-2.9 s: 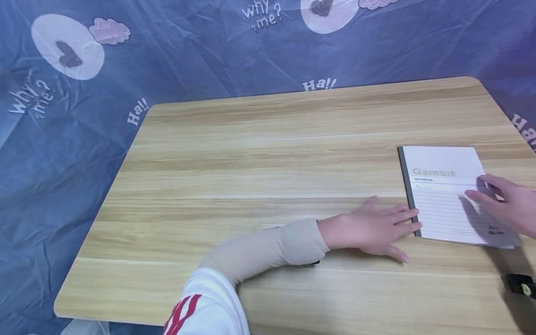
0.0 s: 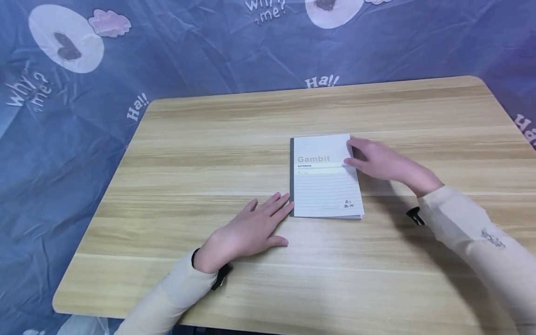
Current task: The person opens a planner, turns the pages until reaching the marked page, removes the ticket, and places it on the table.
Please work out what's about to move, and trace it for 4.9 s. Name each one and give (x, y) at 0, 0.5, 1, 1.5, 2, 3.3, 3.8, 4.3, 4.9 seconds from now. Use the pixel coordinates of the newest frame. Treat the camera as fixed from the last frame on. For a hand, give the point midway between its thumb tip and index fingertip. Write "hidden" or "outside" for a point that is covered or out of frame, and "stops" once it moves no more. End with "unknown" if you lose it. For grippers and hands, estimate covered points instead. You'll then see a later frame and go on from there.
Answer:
white Gambit notebook: (324, 176) (325, 173) (322, 171) (315, 171) (292, 169) (296, 170) stops
right hand: (352, 154) (352, 132) (352, 119) (305, 153) (287, 187) (329, 178) (345, 145) (347, 135) (320, 141)

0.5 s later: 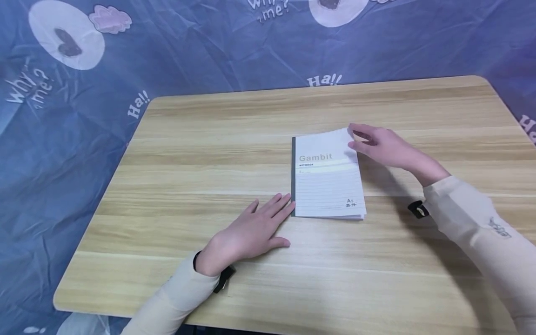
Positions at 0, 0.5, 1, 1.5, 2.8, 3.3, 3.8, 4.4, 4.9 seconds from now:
white Gambit notebook: (327, 175) (323, 173) (316, 173) (293, 170) (297, 171) stops
right hand: (355, 134) (355, 120) (306, 155) (288, 189) (331, 180) (347, 146) (350, 136) (321, 143) (298, 167)

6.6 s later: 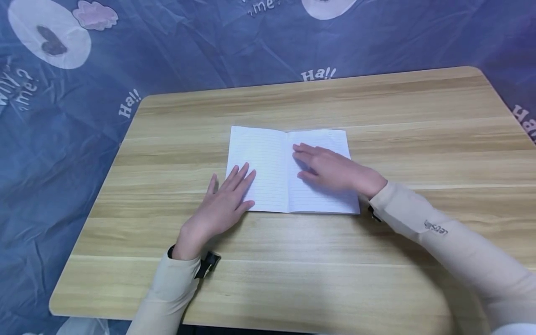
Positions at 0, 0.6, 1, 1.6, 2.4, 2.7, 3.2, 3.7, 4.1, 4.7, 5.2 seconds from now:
right hand: (302, 164) (319, 134) (320, 132) (344, 126) (350, 147) (350, 144) (330, 133) (300, 154) (288, 173) (284, 188) (291, 173)

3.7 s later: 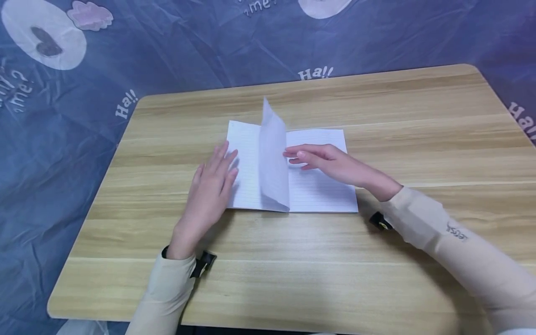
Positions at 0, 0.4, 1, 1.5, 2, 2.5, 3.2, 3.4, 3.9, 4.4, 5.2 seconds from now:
left hand: (241, 160) (247, 163) (253, 187) unknown
right hand: (297, 154) (285, 173) (281, 188) (288, 172) (306, 148) (312, 133) (328, 125) (336, 123) (346, 132) (348, 147) (323, 138)

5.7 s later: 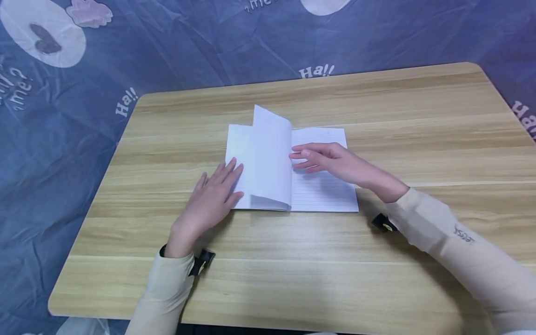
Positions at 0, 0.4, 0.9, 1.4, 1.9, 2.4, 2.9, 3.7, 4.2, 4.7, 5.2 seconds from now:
left hand: (246, 179) (239, 168) (253, 184) unknown
right hand: (303, 152) (292, 168) (283, 189) (290, 181) (306, 151) (316, 131) (330, 127) (347, 131) (351, 150) (350, 158) (328, 152)

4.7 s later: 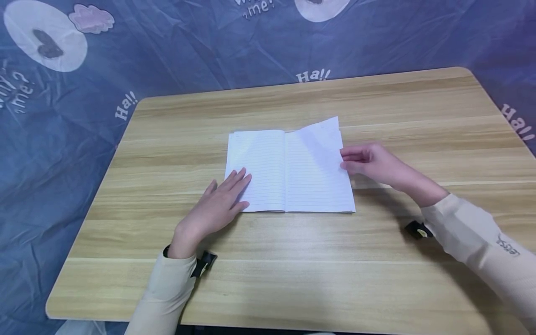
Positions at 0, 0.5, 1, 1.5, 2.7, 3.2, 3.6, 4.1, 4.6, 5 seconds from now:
pink paper ticket: hidden (311, 165) (311, 165) (311, 165) (311, 165) (311, 165) (310, 168) (310, 168) (341, 163) (379, 159)
right hand: (347, 159) (324, 153) (305, 162) (293, 176) (291, 183) (324, 137) (327, 135) (326, 137) (355, 128) (394, 125)

